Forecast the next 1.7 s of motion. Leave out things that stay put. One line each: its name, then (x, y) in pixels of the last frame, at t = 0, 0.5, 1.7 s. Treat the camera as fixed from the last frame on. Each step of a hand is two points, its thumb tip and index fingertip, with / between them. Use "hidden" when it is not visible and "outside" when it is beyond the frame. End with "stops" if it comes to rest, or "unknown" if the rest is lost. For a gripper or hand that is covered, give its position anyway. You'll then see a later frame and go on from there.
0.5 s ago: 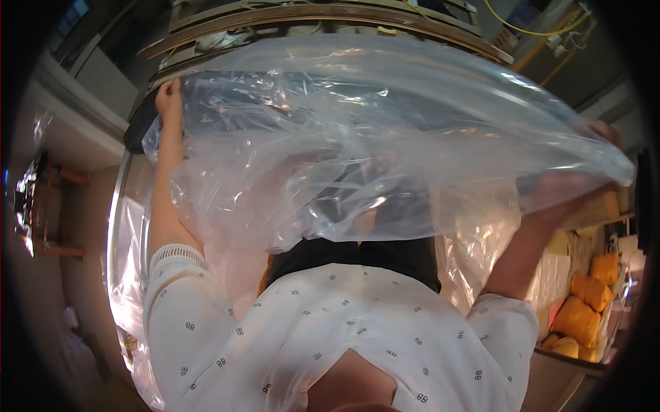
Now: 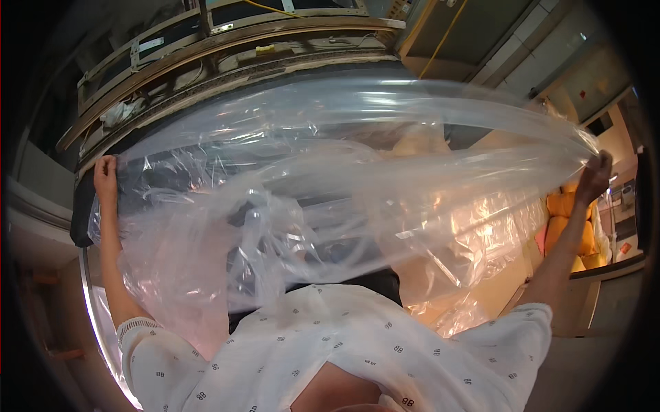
large clear plastic bag: (315, 185) (281, 176) (266, 159)
left hand: (111, 158)/(110, 158) (73, 212)/(72, 214) (66, 240)/(54, 229)
right hand: (593, 153)/(595, 149) (417, 114)/(424, 90) (401, 36)/(400, 33)

